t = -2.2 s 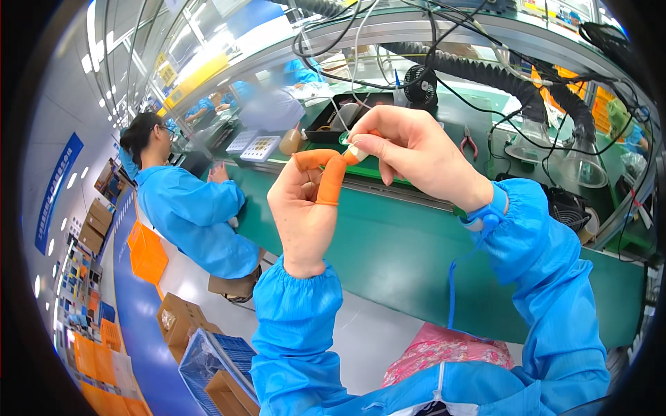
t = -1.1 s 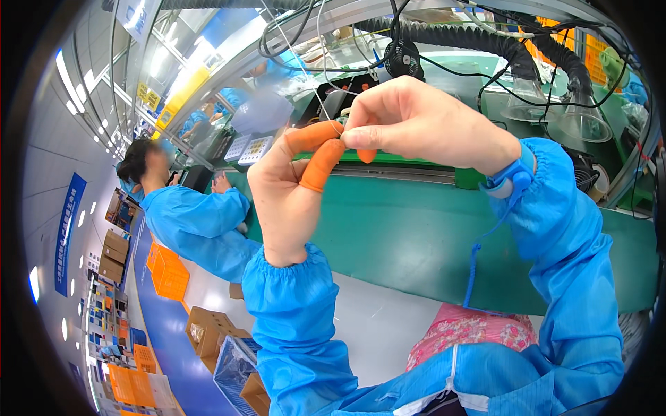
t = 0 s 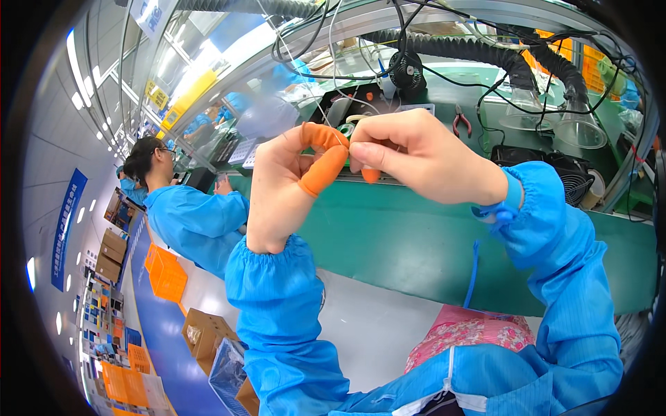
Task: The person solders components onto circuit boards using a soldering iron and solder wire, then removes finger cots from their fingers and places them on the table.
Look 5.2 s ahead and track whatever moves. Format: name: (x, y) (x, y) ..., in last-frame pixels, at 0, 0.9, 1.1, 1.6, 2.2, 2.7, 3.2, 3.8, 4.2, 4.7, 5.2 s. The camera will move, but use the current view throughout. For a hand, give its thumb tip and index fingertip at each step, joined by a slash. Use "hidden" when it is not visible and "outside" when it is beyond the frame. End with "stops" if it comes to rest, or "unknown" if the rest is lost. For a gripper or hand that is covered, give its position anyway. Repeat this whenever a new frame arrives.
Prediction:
thin silver solder wire: (347, 145) (344, 153) (347, 146) (339, 154) (334, 154) (334, 155) (337, 166) (319, 173) (322, 177) (324, 187) (327, 207)
left hand: (341, 153)/(342, 146) (338, 158)/(340, 148) (343, 158)/(338, 148) (336, 163)/(333, 150) (333, 165)/(326, 157) (334, 177)/(330, 169) (337, 187)/(333, 178) (328, 195)/(322, 187) (333, 202)/(326, 193) (324, 206)/(337, 205) (323, 221)/(345, 215)
right hand: (358, 156)/(362, 166) (359, 159)/(365, 150) (365, 155)/(373, 164) (361, 159)/(358, 151) (351, 162)/(354, 156) (341, 166)/(343, 178) (349, 179)/(367, 199) (331, 187)/(343, 186) (329, 176)/(340, 198) (332, 195)/(324, 200) (324, 174)/(322, 195)

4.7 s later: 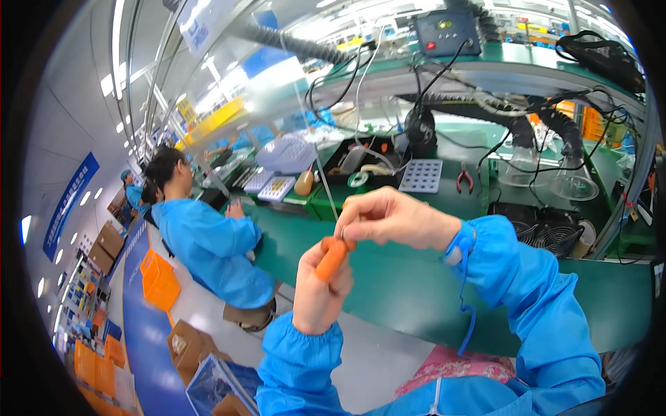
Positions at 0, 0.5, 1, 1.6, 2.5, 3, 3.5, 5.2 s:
thin silver solder wire: (340, 229) (340, 245) (339, 245) (387, 357) (487, 341) (456, 302) (459, 302) hidden
left hand: (337, 244)/(348, 245) (335, 256)/(354, 254) (339, 259)/(355, 253) (387, 364)/(383, 351) (478, 343)/(482, 333) (448, 307)/(452, 301) (450, 307)/(452, 302) (439, 302)/(432, 294)
right hand: (347, 236)/(340, 239) (343, 218)/(339, 235) (337, 219)/(330, 229) (401, 362)/(391, 350) (495, 342)/(497, 342) unknown

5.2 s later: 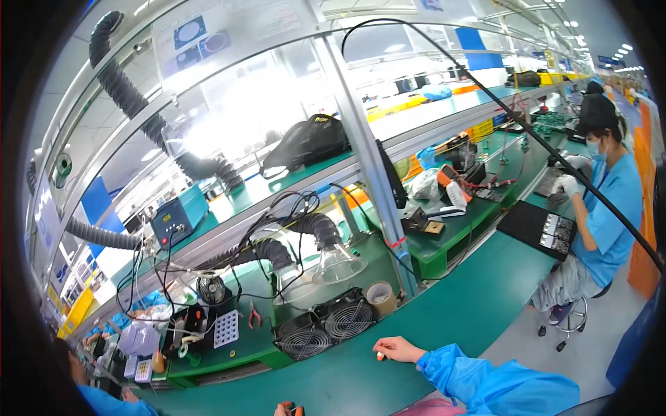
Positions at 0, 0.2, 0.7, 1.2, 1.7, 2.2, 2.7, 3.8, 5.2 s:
left hand: (298, 408)/(290, 404) (298, 406)/(290, 403) (303, 409)/(296, 409) (308, 398)/(304, 398) stops
right hand: (377, 350)/(375, 351) (378, 349)/(376, 349) (381, 347)/(378, 348) (395, 330)/(393, 332) (391, 335)/(388, 336) (389, 336)/(388, 336) (395, 329)/(393, 331) stops

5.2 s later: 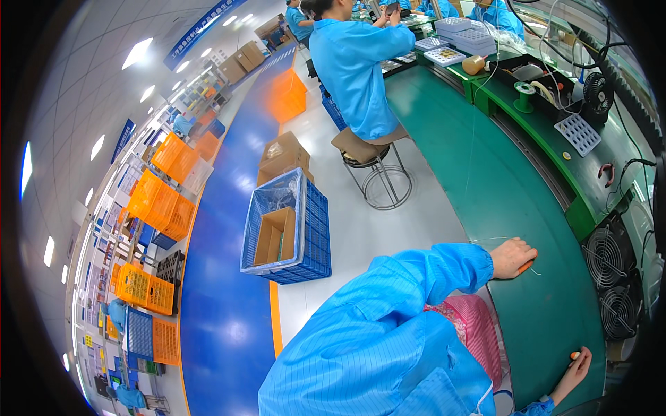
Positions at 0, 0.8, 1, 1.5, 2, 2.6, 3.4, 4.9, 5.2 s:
thin silver solder wire: (535, 271) (535, 271) (535, 271) (534, 269) (526, 271) (526, 269) (528, 272) hidden (509, 255)
left hand: (527, 263)/(530, 259) (527, 262)/(530, 258) (527, 262)/(529, 258) (527, 261)/(529, 257) (523, 264)/(526, 258) (523, 262)/(528, 257) (524, 266)/(528, 260) (537, 284)/(534, 275) (531, 282)/(532, 278)

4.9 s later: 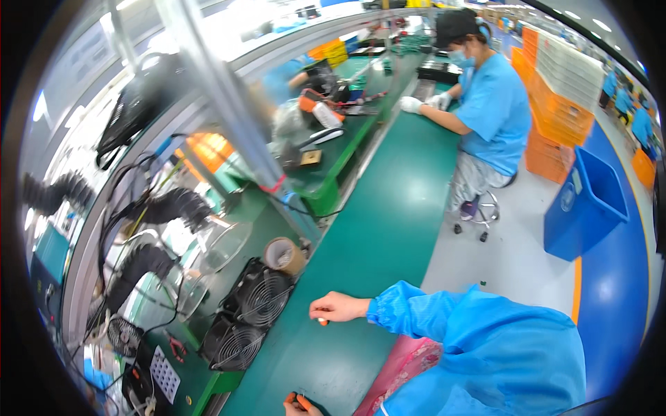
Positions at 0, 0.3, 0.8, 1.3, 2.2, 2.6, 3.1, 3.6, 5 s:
thin silver solder wire: hidden outside outside outside outside outside outside hidden (313, 381)
left hand: (301, 395)/(297, 400) (304, 396)/(301, 397) (304, 395)/(300, 395) (304, 396)/(300, 396) (304, 395)/(300, 392) (308, 394)/(303, 394) (305, 396)/(301, 394) (304, 395)/(300, 393) (306, 386)/(299, 385)
right hand: (315, 316)/(316, 318) (320, 318)/(321, 319) (319, 316)/(321, 318) (319, 316)/(322, 319) (322, 313)/(324, 314) (323, 313)/(324, 314) (321, 315)/(323, 316) (321, 316)/(322, 317) (324, 294)/(329, 299)

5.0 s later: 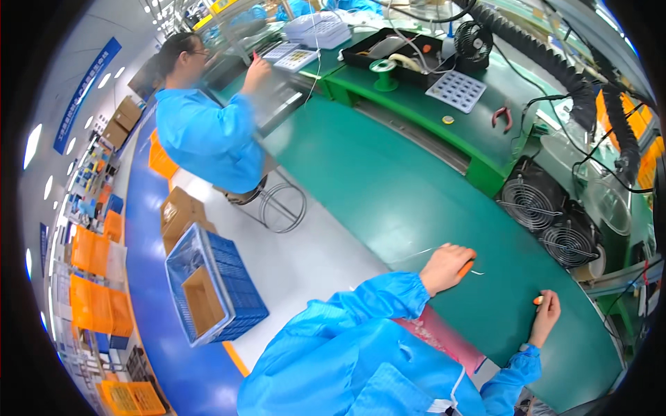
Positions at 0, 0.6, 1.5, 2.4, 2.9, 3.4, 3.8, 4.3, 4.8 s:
thin silver solder wire: (476, 272) (475, 272) (474, 271) (475, 272) (474, 270) (474, 272) (472, 269) (469, 271) (417, 245)
left hand: (470, 264)/(472, 256) (467, 265)/(471, 257) (466, 263)/(470, 257) (467, 263)/(470, 257) (467, 262)/(470, 256) (466, 264)/(470, 258) (465, 262)/(468, 256) (463, 264)/(467, 257) (456, 258)/(459, 253)
right hand: (548, 292)/(541, 295) (546, 292)/(539, 294) (544, 290)/(538, 293) (542, 290)/(536, 294) (542, 289)/(537, 293) (541, 292)/(536, 294) (541, 289)/(536, 292) (541, 291)/(535, 294) (534, 286)/(529, 288)

